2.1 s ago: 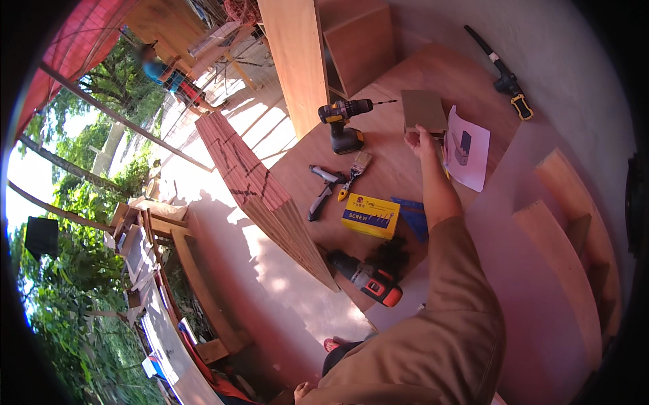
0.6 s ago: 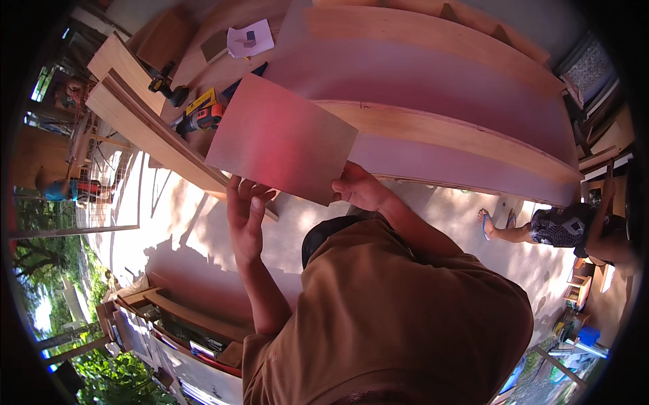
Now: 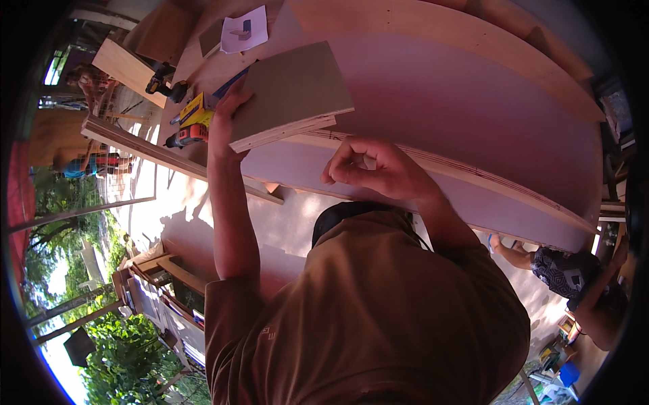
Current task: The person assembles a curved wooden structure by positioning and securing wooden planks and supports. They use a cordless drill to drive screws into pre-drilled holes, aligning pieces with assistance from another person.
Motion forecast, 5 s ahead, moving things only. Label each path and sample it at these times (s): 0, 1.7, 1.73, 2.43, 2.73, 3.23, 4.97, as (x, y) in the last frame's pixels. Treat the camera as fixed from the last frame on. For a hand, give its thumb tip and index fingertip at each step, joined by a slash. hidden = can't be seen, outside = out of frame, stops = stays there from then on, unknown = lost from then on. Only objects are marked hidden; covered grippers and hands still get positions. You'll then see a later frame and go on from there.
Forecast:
small rectangular plywood block: (290, 93) (363, 83) (363, 81) (360, 91) stops
long plywood plank: (446, 168) (446, 168) (446, 168) (446, 168) (446, 168) (446, 168) (421, 159)
left hand: (245, 92)/(256, 75) (362, 95)/(353, 74) (363, 96)/(354, 75) (359, 121)/(345, 117) (356, 121)/(343, 120) (357, 122)/(344, 118) (362, 118)/(347, 116)
right hand: (338, 171)/(335, 170) (397, 135)/(393, 122) (397, 138)/(393, 124) (414, 127)/(412, 110) (436, 117)/(435, 111) (429, 124)/(429, 117) (459, 171)/(464, 160)

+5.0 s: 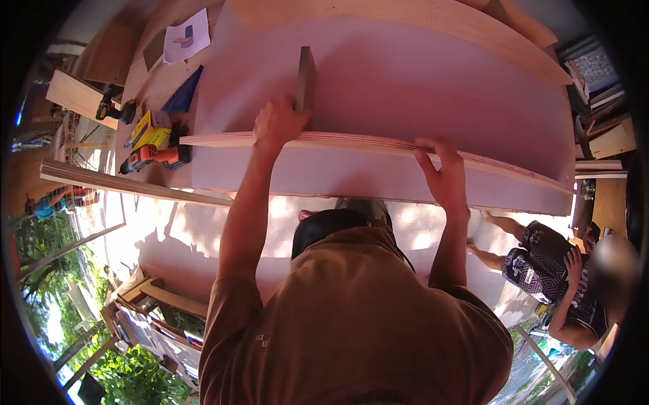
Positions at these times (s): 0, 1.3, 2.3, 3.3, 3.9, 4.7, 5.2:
long plywood plank: (375, 144) (355, 142) (342, 138) (350, 136) (352, 135) (351, 140) (360, 143)
left hand: (308, 111)/(293, 111) (309, 114)/(295, 118) (307, 113)/(294, 116) (303, 118)/(291, 121) (303, 117)/(290, 121) (308, 115)/(293, 120) (310, 105)/(302, 96)
right hand: (417, 152)/(421, 140) (410, 156)/(408, 140) (405, 157)/(403, 142) (402, 154)/(398, 144) (402, 154)/(399, 145) (403, 154)/(405, 141) (414, 153)/(419, 137)

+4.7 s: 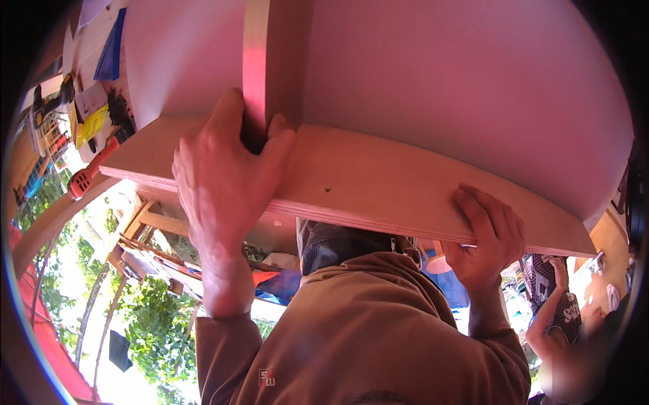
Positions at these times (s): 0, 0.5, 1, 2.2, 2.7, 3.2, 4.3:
small rectangular plywood block: (274, 61) hidden hidden hidden (231, 14) (230, 16) (233, 23)
long plywood plank: (365, 182) (377, 185) (381, 170) (392, 118) (364, 127) (363, 132) (360, 141)
left hand: (276, 121)/(245, 136) (274, 121)/(259, 79) (261, 96)/(237, 50) (220, 26)/(227, 5) (219, 48)/(225, 20) (211, 53)/(219, 30) (214, 65)/(221, 33)
right hand: (447, 219)/(461, 194) (464, 209)/(486, 199) (456, 207)/(494, 202) (413, 191)/(476, 165) (412, 190)/(468, 182) (416, 188)/(464, 189) (422, 185)/(463, 191)

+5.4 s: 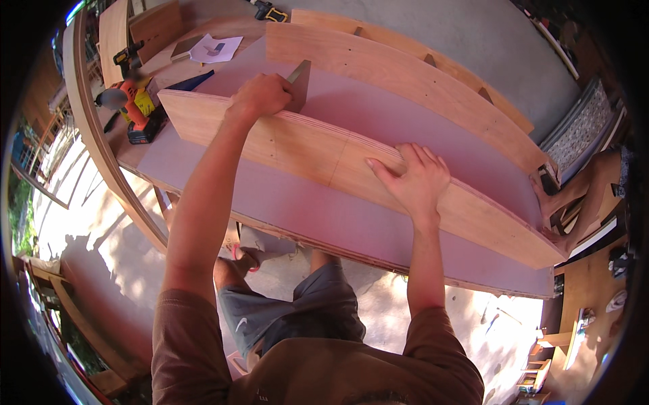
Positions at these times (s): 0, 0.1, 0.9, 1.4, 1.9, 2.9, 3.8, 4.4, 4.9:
long plywood plank: (338, 160) (338, 159) (339, 160) (336, 160) (338, 164) (337, 165) (324, 150) (338, 164) (338, 164)
left hand: (284, 97)/(290, 93) (284, 97)/(290, 92) (284, 96)/(289, 94) (284, 96)/(290, 94) (285, 95)/(292, 92) (286, 95)/(294, 91) (296, 92)/(279, 70) (183, 74)/(185, 68) (168, 125)/(169, 127)
right hand: (374, 160)/(400, 155) (374, 160)/(400, 153) (374, 161)/(400, 155) (374, 161)/(401, 153) (377, 159)/(402, 151) (379, 157)/(403, 150) (284, 65)/(286, 70) (287, 89)/(290, 96) (288, 89)/(295, 95)

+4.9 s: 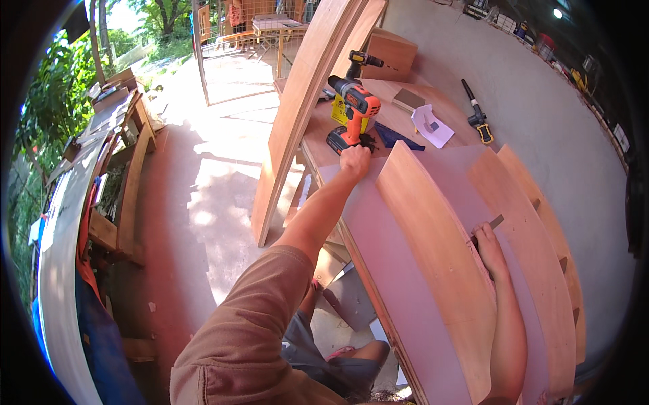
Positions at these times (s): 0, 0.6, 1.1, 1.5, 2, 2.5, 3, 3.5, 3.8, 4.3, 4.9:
orange cordless drill: (355, 113) (355, 113) (355, 113) (355, 113) (355, 113) (355, 113) (354, 112) (329, 191) (348, 300) (375, 321) (377, 320)
black screw: hidden hidden (417, 252) (445, 267) stops
left hand: (363, 157)/(362, 158) (364, 157)/(357, 153) (412, 247)/(410, 241) (440, 268)/(440, 261) (444, 274)/(444, 265) (365, 157)/(343, 144) (359, 124)/(344, 100) (341, 189)/(339, 177) (342, 291)/(354, 284) (379, 314)/(385, 310) (383, 316)/(387, 310)
right hand: (477, 228)/(475, 234) (476, 226)/(474, 230) (472, 223)/(470, 225) (473, 223)/(469, 227) (473, 222)/(470, 226) (476, 228)/(473, 233) (475, 228)/(473, 231) (474, 225)/(472, 226) (472, 223)/(471, 223) (464, 221)/(469, 226) (460, 226)/(471, 228)

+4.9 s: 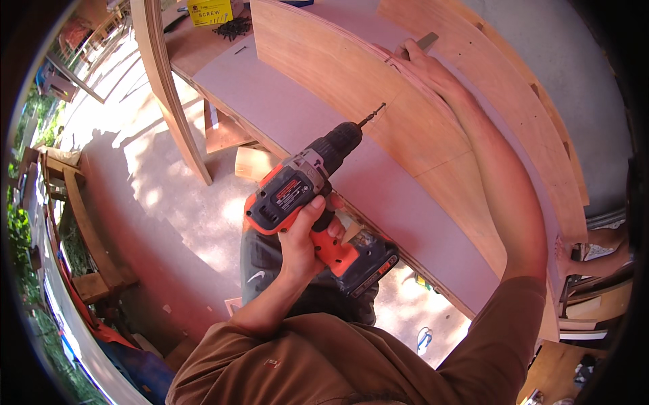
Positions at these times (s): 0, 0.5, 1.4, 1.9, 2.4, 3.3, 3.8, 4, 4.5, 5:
small rectangular plywood block: (422, 44) (422, 44) (423, 45) (438, 48) (438, 47) (442, 50) (482, 118) (485, 145) (471, 148) (451, 156)
long plywood plank: (442, 162) (442, 162) (442, 162) (442, 162) (442, 162) (449, 164) (465, 219) (473, 248) (466, 255) (437, 242)
orange cordless drill: (312, 208) (313, 204) (323, 201) (317, 204) (173, 80) (200, 44) stops
left hand: (317, 199)/(324, 189) (322, 195)/(327, 184) (333, 190)/(335, 181) (325, 190)/(329, 179) (189, 63)/(179, 57) (415, 113)/(416, 75) (458, 174)/(436, 137) (463, 217)/(451, 179) (436, 233)/(450, 192) (387, 218)/(406, 190)
right hand: (378, 54)/(399, 56) (383, 55)/(399, 56) (379, 53)/(399, 55) (401, 56)/(418, 51) (408, 61)/(425, 46) (405, 55)/(411, 59) (503, 87)/(500, 102) (500, 117)/(499, 126) (464, 145)/(465, 143) (438, 150)/(447, 155)

